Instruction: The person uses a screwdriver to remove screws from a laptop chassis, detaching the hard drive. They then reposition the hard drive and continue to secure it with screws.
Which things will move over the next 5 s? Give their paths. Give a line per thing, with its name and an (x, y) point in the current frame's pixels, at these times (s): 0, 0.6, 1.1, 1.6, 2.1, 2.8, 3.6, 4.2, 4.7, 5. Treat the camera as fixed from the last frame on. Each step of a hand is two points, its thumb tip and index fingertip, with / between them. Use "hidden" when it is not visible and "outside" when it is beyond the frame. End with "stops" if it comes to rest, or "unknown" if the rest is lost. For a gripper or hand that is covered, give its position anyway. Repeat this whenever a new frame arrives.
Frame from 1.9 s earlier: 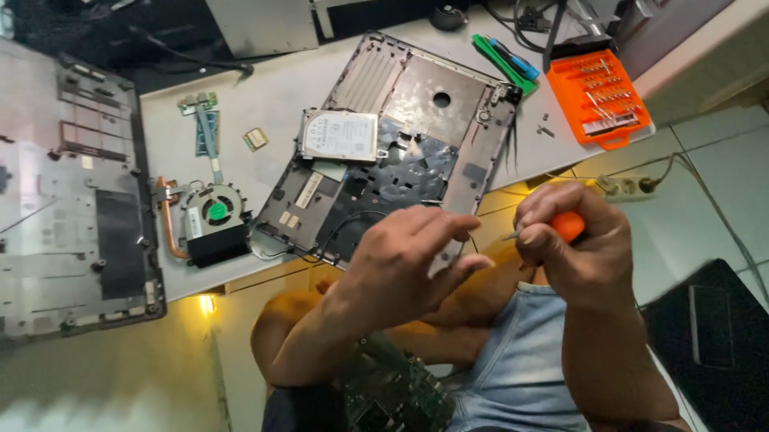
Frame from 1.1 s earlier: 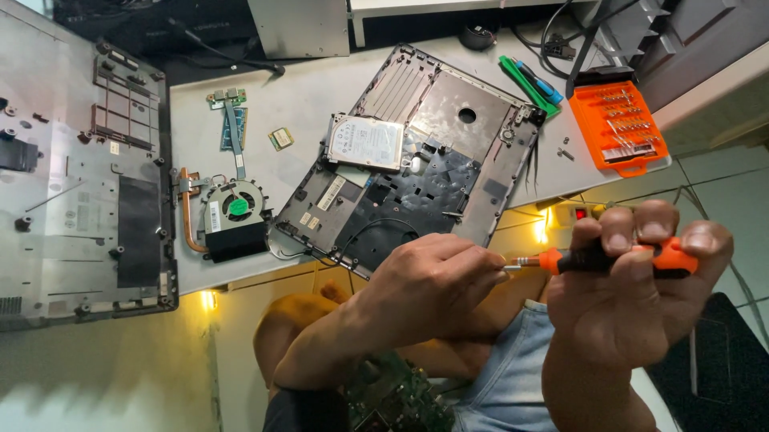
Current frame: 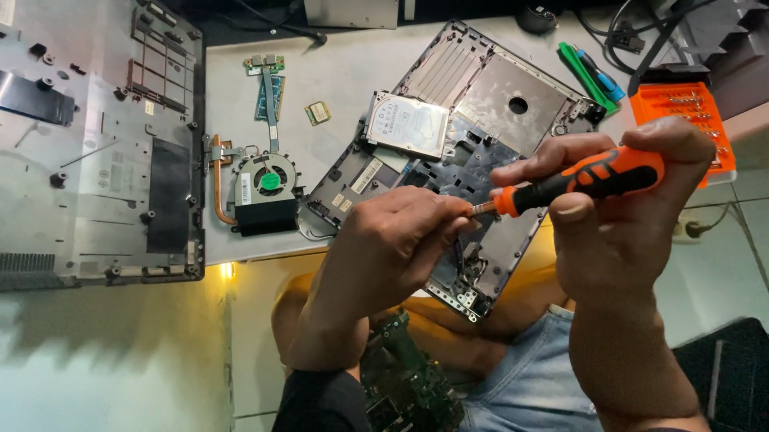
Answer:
orange and black screwdriver: (572, 184) (483, 155) (511, 180) (517, 203) (513, 203) (509, 197) (501, 172) (499, 161) (518, 201) (505, 223)
left hand: (463, 224)/(465, 214) (376, 204)/(355, 157) (367, 194)/(365, 159) (370, 186)/(374, 153) (369, 184)/(378, 155) (361, 185)/(378, 158) (362, 183)/(380, 156) (369, 183)/(381, 152) stops
right hand: (563, 186)/(628, 148) (462, 171)/(493, 128) (493, 205)/(534, 159) (503, 230)/(523, 178) (492, 232)/(512, 179) (495, 223)/(513, 170) (484, 193)/(510, 134) (482, 180)/(507, 121) (500, 220)/(549, 184) (491, 243)/(534, 219)

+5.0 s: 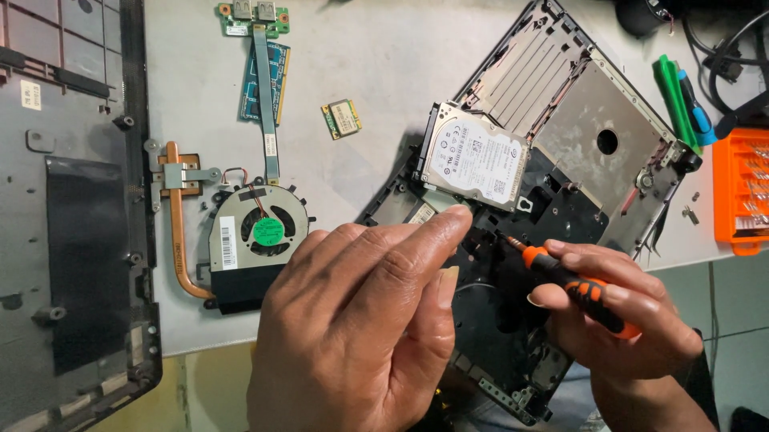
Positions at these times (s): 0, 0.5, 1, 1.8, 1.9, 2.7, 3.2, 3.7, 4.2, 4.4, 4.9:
orange and black screwdriver: (571, 286) (561, 286) (553, 292) (550, 276) (562, 279) (594, 207) (632, 254) (620, 265) (638, 249) (670, 258) (588, 220)
left hand: (447, 270)/(461, 208) (454, 267)/(462, 205) (458, 265)/(465, 203) (460, 241)/(470, 202) (453, 234)/(466, 194) (450, 237)/(459, 185) (526, 273)/(508, 278) (510, 265)/(496, 264) (526, 259)/(508, 256) (560, 290)/(511, 262) (466, 217)/(454, 177)
right hand: (541, 301)/(624, 300) (532, 306)/(609, 306) (525, 314)/(594, 322) (524, 299)/(572, 298) (538, 297)/(574, 305) (581, 219)/(641, 177) (644, 270)/(690, 219) (628, 316)/(722, 246) (645, 269)/(689, 215) (668, 271)/(755, 230) (553, 231)/(641, 200)

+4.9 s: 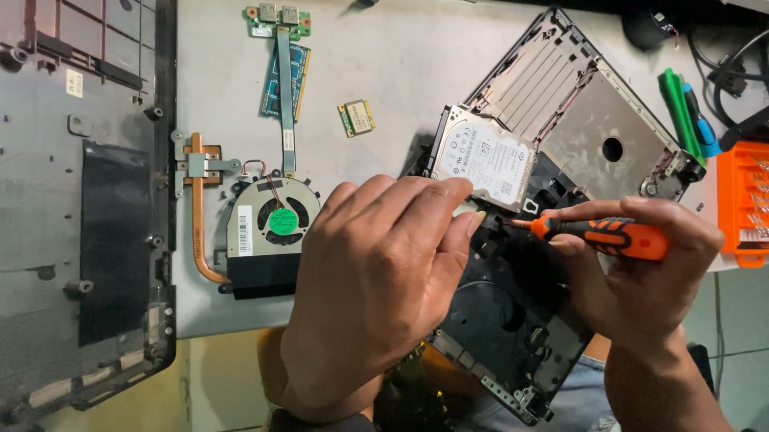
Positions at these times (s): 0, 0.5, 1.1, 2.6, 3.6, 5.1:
orange and black screwdriver: (589, 233) (589, 215) (629, 227) (608, 237) (549, 272) (597, 204)
left hand: (477, 225)/(467, 188) (466, 221)/(465, 180) (463, 220)/(462, 178) (475, 225)/(481, 194) (477, 225)/(478, 195) (540, 243)/(527, 182)
right hand: (557, 242)/(638, 215) (566, 221)/(634, 180) (602, 223)/(695, 200) (623, 240)/(656, 198) (521, 285)/(572, 283) (549, 231)/(569, 215)

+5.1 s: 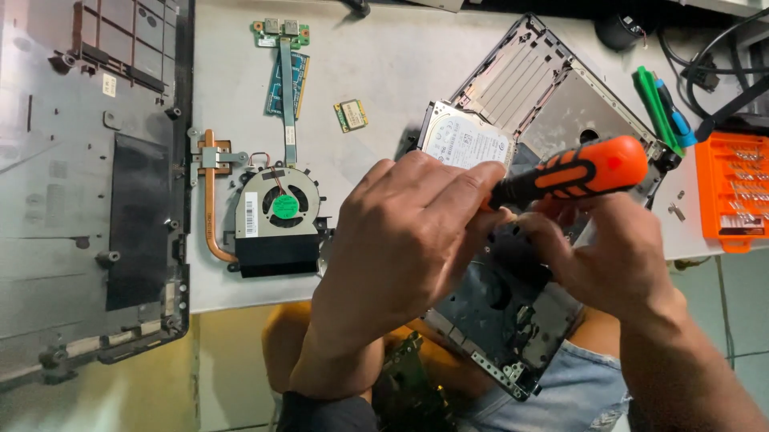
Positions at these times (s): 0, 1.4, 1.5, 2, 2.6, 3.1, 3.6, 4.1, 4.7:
orange and black screwdriver: (555, 178) (530, 142) (530, 141) (524, 143) (511, 131) (508, 130) (540, 198) (426, 159) (405, 158)
black tweezers: (647, 207) (647, 207) (647, 207) (647, 207) (647, 207) (647, 207) (647, 207) (647, 207) (659, 218)
left hand: (507, 215)/(495, 163) (493, 183)/(486, 141) (496, 178)/(487, 141) (491, 178)/(482, 136) (477, 173)/(470, 134) (474, 170)/(470, 130) (487, 213)/(500, 178) (420, 181)/(411, 153) (405, 190)/(379, 165)
right hand: (533, 220)/(552, 204) (487, 245)/(486, 211) (485, 251)/(480, 227) (486, 227)/(483, 208) (474, 211)/(476, 201) (486, 221)/(478, 197) (548, 244)/(568, 167) (682, 208)/(687, 199) (645, 255)/(647, 257)

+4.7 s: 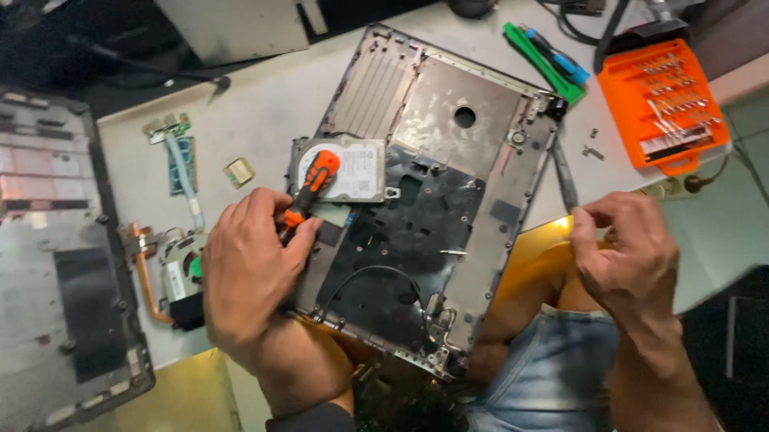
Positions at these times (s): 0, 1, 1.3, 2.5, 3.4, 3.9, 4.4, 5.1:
orange and black screwdriver: (306, 196) (510, 258) (540, 196) (540, 197) (543, 202) (548, 215) (497, 211) (444, 193)
black tweezers: (565, 178) hidden hidden hidden hidden (505, 314) (474, 280) hidden
left hand: (314, 224)/(285, 210) (482, 304)/(469, 242) (376, 348)/(354, 302) (505, 218)/(518, 159) (491, 163)/(494, 137) (479, 230)/(494, 189) (295, 253)/(278, 223) (290, 221)/(296, 211)
right hand: (585, 212)/(589, 214) (515, 268)/(520, 251) (533, 198)/(553, 196) (522, 187)/(542, 180) (546, 199)/(561, 198) (570, 245)/(562, 221) (499, 230)/(516, 201) (445, 212)/(469, 177)

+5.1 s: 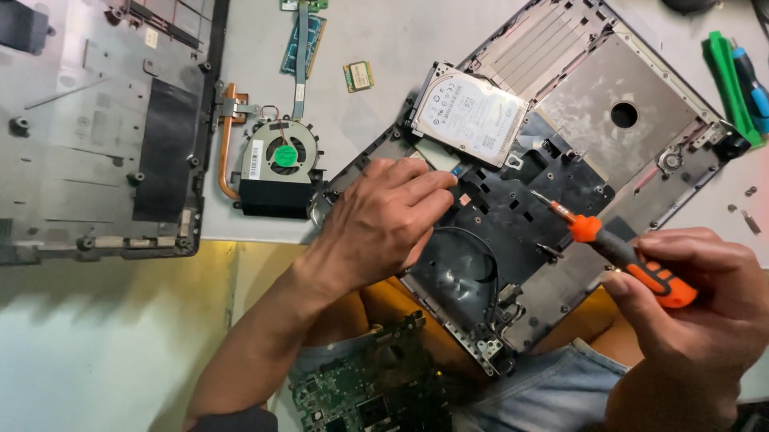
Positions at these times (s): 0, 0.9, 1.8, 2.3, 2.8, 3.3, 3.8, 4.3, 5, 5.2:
orange and black screwdriver: (616, 251) (507, 227) (516, 234) (515, 233) (516, 230) (513, 232) (525, 236) (589, 198) stops
black tweezers: hidden hidden hidden hidden hidden hidden hidden hidden (642, 262) (632, 242)
left hand: (429, 207)/(443, 200) (431, 205)/(435, 200) (431, 207)/(437, 201) (432, 209)/(442, 199) (433, 213)/(444, 198) (434, 211)/(446, 199) (431, 209)/(444, 201) (453, 193)/(470, 148) (457, 199)/(453, 189) (474, 199)/(457, 188)
right hand: (608, 271)/(660, 248) (509, 252)/(541, 232) (514, 264)/(555, 240) (511, 260)/(548, 231) (515, 253)/(551, 231) (508, 257)/(546, 230) (524, 261)/(560, 235) (567, 222)/(620, 190) (724, 236)/(765, 207) (674, 222)/(676, 190)

